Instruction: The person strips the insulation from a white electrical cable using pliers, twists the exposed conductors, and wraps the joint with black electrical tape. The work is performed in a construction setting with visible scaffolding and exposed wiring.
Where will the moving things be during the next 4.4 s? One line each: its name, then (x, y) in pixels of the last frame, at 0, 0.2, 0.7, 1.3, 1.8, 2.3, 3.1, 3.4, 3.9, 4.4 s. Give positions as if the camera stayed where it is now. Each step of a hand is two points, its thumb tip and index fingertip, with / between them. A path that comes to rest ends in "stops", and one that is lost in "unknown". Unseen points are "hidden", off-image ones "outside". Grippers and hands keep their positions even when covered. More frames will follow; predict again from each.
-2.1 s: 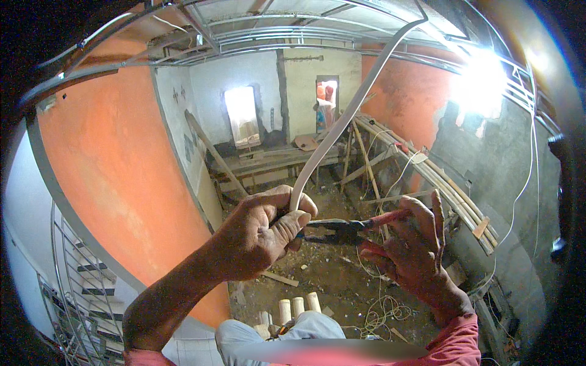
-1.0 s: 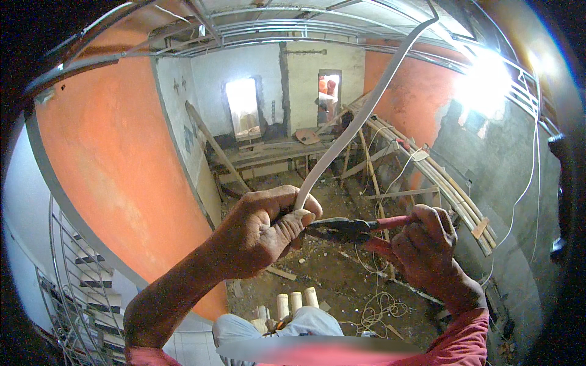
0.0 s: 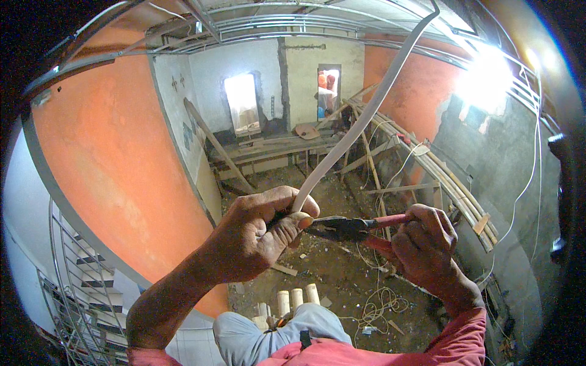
red-handled pliers: (359, 230) (359, 229) (352, 227) (333, 240) (324, 232) (328, 231) (334, 233) (333, 235) (334, 238) (338, 234)
long white electrical cable: (368, 113) (372, 113) (379, 118) (363, 118) (350, 119) (339, 115) (343, 115) (345, 117) (353, 117) (377, 124)
left hand: (305, 216)/(310, 215) (304, 218)/(308, 213) (301, 238)/(299, 219) (286, 218)/(283, 220) (271, 222)/(273, 223) (271, 222)/(267, 241) (274, 226)/(272, 243) (277, 229)/(272, 247) (278, 235)/(281, 248) (287, 239)/(291, 233)
right hand: (377, 244)/(405, 243) (377, 243)/(405, 246) (366, 237)/(392, 238) (348, 266)/(362, 261) (335, 252)/(351, 246) (340, 247)/(356, 241) (346, 247)/(362, 238) (348, 250)/(363, 244) (348, 247)/(368, 244) (346, 243)/(359, 237)

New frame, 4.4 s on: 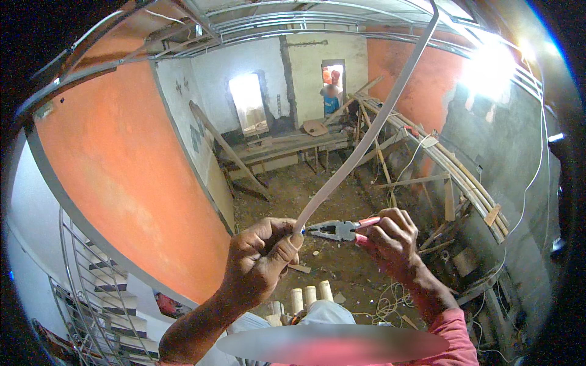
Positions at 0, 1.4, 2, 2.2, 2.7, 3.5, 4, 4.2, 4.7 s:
red-handled pliers: (348, 231) (355, 260) (381, 225) (387, 197) (389, 201) (368, 244) (372, 223) stops
long white electrical cable: (381, 117) (380, 133) (377, 136) (382, 138) (381, 139) (372, 132) (384, 124) stops
left hand: (296, 238)/(300, 231) (334, 235)/(329, 226) (335, 237)/(331, 230) (340, 240)/(338, 232) (337, 241)/(333, 233) (316, 229)/(316, 221) (315, 230)/(315, 214) stops
right hand: (356, 240)/(370, 233) (352, 282)/(358, 280) (355, 260)/(354, 257) (353, 236)/(357, 229) (354, 236)/(363, 234) (374, 261)/(389, 257) (391, 236)/(411, 232) stops

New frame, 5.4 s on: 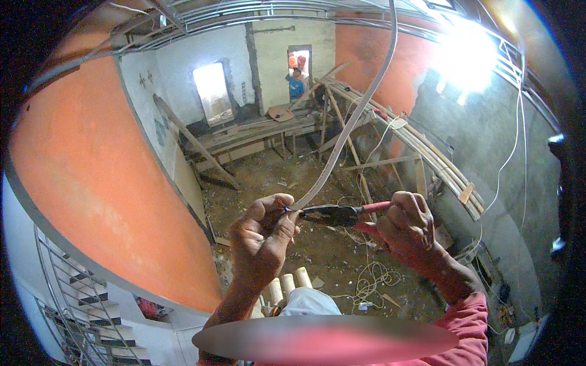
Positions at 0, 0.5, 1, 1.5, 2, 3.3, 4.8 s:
red-handled pliers: (351, 217) (343, 227) (343, 223) (350, 220) (331, 256) (326, 254) (313, 251)
long white electrical cable: (361, 107) (363, 107) (344, 102) (339, 103) (346, 108) (363, 107) (336, 107)
left hand: (291, 215)/(289, 200) (313, 204)/(306, 214) (292, 204)/(297, 211) (295, 203)/(292, 220) (292, 219)/(290, 219) (293, 220)/(289, 222) (274, 211)/(271, 231)
right hand: (372, 229)/(385, 227) (354, 243)/(370, 248) (345, 249)/(358, 245) (360, 239)/(373, 238) (352, 267)/(342, 287) (336, 271)/(337, 291) (317, 268)/(311, 267)

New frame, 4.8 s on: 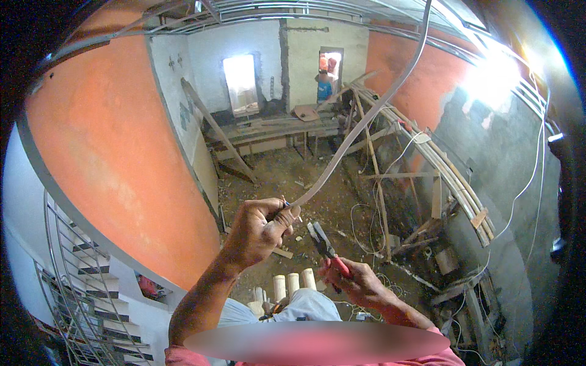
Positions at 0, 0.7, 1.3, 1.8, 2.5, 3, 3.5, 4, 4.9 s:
red-handled pliers: (328, 253) (329, 251) (329, 189) (305, 195) (284, 195) (252, 99) (307, 61) (187, 3) hidden
long white electrical cable: (371, 114) (372, 114) (379, 32) hidden outside outside outside (222, 24) (119, 0)
left hand: (298, 208)/(291, 227) (293, 214)/(293, 226) (174, 159)/(173, 136) unknown
right hand: (329, 270)/(323, 269) (332, 274)/(322, 271) (321, 217)/(308, 209) (305, 207)/(303, 214) (287, 214)/(281, 211) (265, 122)/(248, 130) (307, 60)/(284, 76) outside/(163, 15) outside

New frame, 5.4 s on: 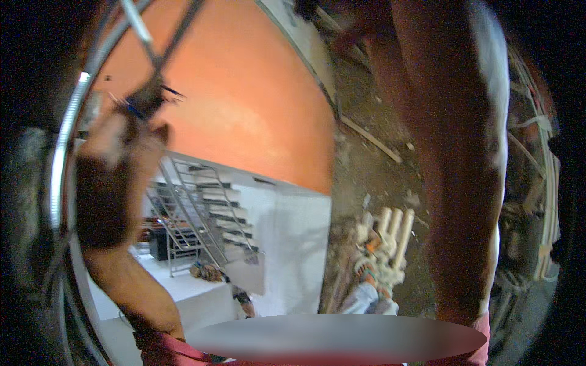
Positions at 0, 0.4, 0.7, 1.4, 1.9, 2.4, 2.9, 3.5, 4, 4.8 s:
red-handled pliers: hidden hidden hidden hidden hidden (372, 117) (326, 68) (322, 20) (316, 3) outside
long white electrical cable: (186, 23) outside outside hidden hidden outside outside hidden outside hidden
short white electrical cable: (136, 20) outside outside outside outside outside outside outside outside outside
white electrical cable: hidden (75, 269) (91, 246) (43, 307) (42, 313) (44, 299) (40, 283) (119, 183) (124, 184) (116, 187)
left hand: (157, 144)/(146, 121) (194, 125)/(183, 108) (181, 83)/(186, 78) (145, 52)/(175, 64) (155, 53)/(170, 71) (170, 46)/(186, 64) (171, 32)/(190, 47) (187, 11)/(212, 36) (224, 32)/(216, 35) (199, 3)/(224, 39)

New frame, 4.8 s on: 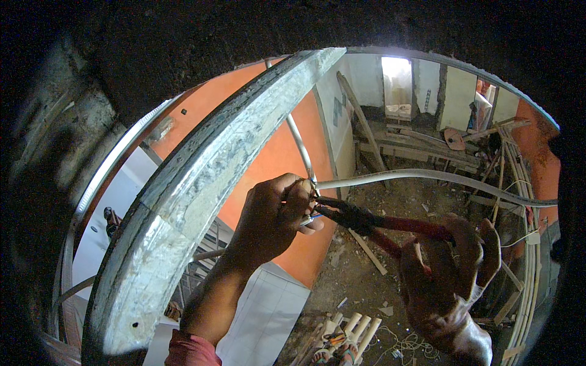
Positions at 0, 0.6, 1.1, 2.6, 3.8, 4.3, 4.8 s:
red-handled pliers: (364, 221) (369, 217) (365, 215) (361, 244) (374, 241) (358, 254) (343, 253)
long white electrical cable: (421, 173) (422, 175) (426, 178) (454, 197) (450, 216) (444, 221) (443, 210)
short white electrical cable: (301, 146) (302, 147) (301, 146) (307, 140) (315, 145) (313, 148) (301, 145)
white electrical cable: (207, 255) (204, 256) (197, 258) (180, 257) hidden hidden (182, 249)
left hand: (309, 182)/(308, 203) (321, 197)/(309, 205) (303, 182)/(307, 206) (342, 191)/(328, 210) (318, 216)/(320, 203) (326, 221)/(319, 212) (324, 212)/(316, 216)
right hand: (419, 253)/(422, 248) (412, 243)/(422, 241) (404, 238)/(407, 227) (362, 284)/(369, 255) (406, 255)/(389, 257) (377, 277)/(362, 277) (349, 285)/(348, 271)

